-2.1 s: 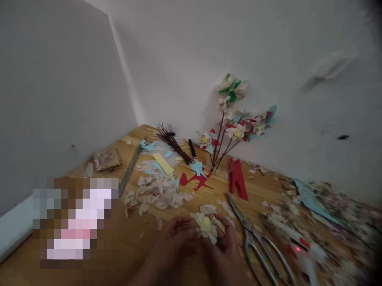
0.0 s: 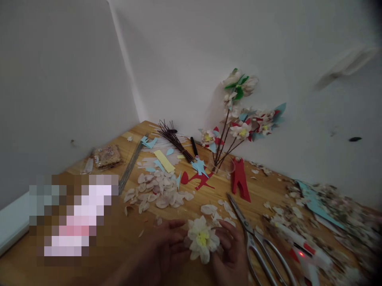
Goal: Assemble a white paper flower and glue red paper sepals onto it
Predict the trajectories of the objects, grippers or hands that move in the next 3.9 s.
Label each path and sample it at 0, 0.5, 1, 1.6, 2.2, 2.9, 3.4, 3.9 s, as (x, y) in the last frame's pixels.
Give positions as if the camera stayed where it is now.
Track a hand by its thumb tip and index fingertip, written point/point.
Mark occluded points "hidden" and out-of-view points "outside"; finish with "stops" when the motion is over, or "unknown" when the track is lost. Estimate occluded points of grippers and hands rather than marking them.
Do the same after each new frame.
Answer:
white paper flower with yellow center: (202, 239) (202, 236) (200, 235) (202, 233) (199, 233) stops
left hand: (184, 237)/(184, 222) (182, 238)/(185, 224) (179, 232)/(185, 221) (177, 232)/(189, 223) (180, 231)/(180, 211) (179, 232)/(179, 212) (176, 231)/(176, 208) (178, 235)/(177, 209)
right hand: (208, 242)/(220, 224) (210, 241)/(221, 225) (209, 239)/(217, 222) (211, 238)/(218, 220) (209, 239)/(215, 221) stops

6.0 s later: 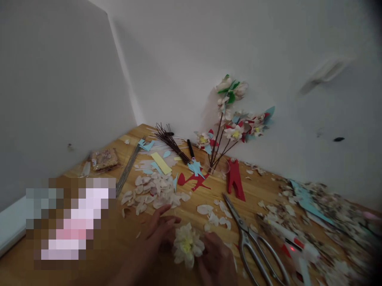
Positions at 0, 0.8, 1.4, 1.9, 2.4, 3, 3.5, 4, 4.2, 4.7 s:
white paper flower with yellow center: (187, 245) (186, 245) (186, 247) (185, 250) (184, 255) (186, 251) (192, 246) (196, 239) (197, 239) (202, 237)
left hand: (172, 216)/(170, 208) (176, 220)/(171, 209) (175, 222)/(172, 211) (177, 222)/(173, 211) (177, 223)/(173, 211) (179, 223)/(175, 211) (174, 216)/(166, 208) (175, 218)/(169, 219) (176, 220)/(168, 227) (172, 212)/(171, 210)
right hand: (201, 252)/(201, 235) (203, 253)/(199, 235) (201, 253)/(203, 233) (197, 252)/(202, 227) (199, 253)/(200, 227) (197, 252)/(202, 223) (197, 254)/(209, 224) (200, 248)/(215, 222) (200, 246)/(218, 222) (203, 243)/(224, 222)

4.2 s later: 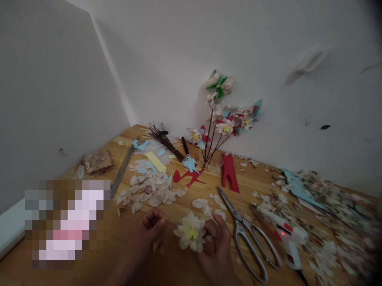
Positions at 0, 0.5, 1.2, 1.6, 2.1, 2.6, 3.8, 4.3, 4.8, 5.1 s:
white paper flower with yellow center: (191, 232) (196, 230) (191, 227) (182, 243) (181, 240) (177, 233) (183, 242) stops
left hand: (168, 214)/(162, 223) (164, 208)/(165, 207) (169, 211)/(168, 216) (180, 227)/(181, 215) (183, 234)/(183, 220) (179, 227)/(176, 214) (184, 242)/(176, 215) (185, 242)/(176, 214) unknown
right hand: (194, 238)/(210, 214) (197, 236)/(216, 214) (196, 234)/(210, 206) (189, 244)/(196, 214) (185, 248)/(185, 219) (224, 215)/(223, 204) (205, 187)/(200, 192) unknown

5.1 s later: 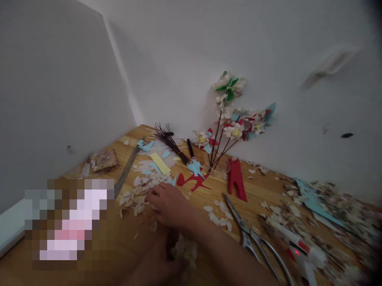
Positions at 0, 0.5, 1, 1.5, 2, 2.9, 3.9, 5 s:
white paper flower with yellow center: (185, 251) (185, 254) (185, 243) (181, 231) (189, 241) (190, 226) (189, 249) (189, 249)
small white paper petal: hidden (155, 204) (188, 212) (200, 208) (225, 218) (225, 207) (215, 218) (193, 216)
left hand: (186, 261)/(182, 226) (187, 264)/(185, 228) (185, 248)/(178, 217) (176, 238)/(174, 210) (184, 241)/(184, 217) (186, 219)/(187, 205) (192, 223)/(192, 205) (195, 212)/(184, 200)
right hand: (152, 208)/(149, 204) (147, 207)/(143, 207) (190, 214)/(187, 214) (201, 210)/(202, 204) (231, 220)/(223, 208) (234, 222)/(226, 210) (213, 219)/(206, 207) (305, 280)/outside

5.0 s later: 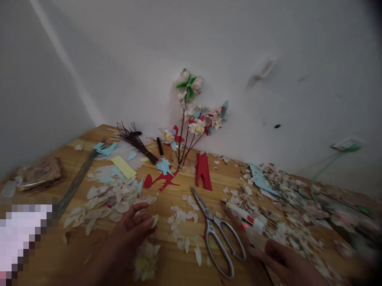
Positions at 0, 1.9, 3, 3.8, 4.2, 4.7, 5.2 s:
white and red hot glue gun: (249, 223) hidden (198, 237) (199, 241) (196, 241) stops
left hand: (155, 216)/(147, 205) (145, 218)/(144, 213) (147, 218)/(145, 211) (147, 217)/(144, 211) (146, 216)/(144, 210) (146, 218)/(144, 212) (146, 218)/(145, 214)

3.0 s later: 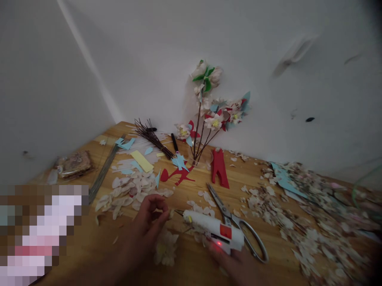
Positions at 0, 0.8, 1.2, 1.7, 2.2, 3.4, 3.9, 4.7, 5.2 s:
small white paper petal: (171, 214) (171, 214) (170, 213) (170, 213) (169, 214) (169, 211) (167, 212) (164, 212) (161, 205)
white and red hot glue gun: (218, 232) (220, 236) (217, 235) (217, 235) (215, 235) hidden (270, 223) (275, 227) (275, 227)
left hand: (167, 209)/(165, 203) (166, 208)/(163, 202) (166, 207)/(164, 201) (165, 208)/(163, 203) (165, 209)/(165, 205) (169, 204)/(162, 200) (166, 203)/(158, 199) (164, 203)/(156, 200) (160, 198)/(154, 193)
right hand: (206, 239)/(201, 230) (204, 241)/(203, 235) (202, 241)/(201, 236) (203, 241)/(202, 236) (202, 241)/(202, 240) unknown

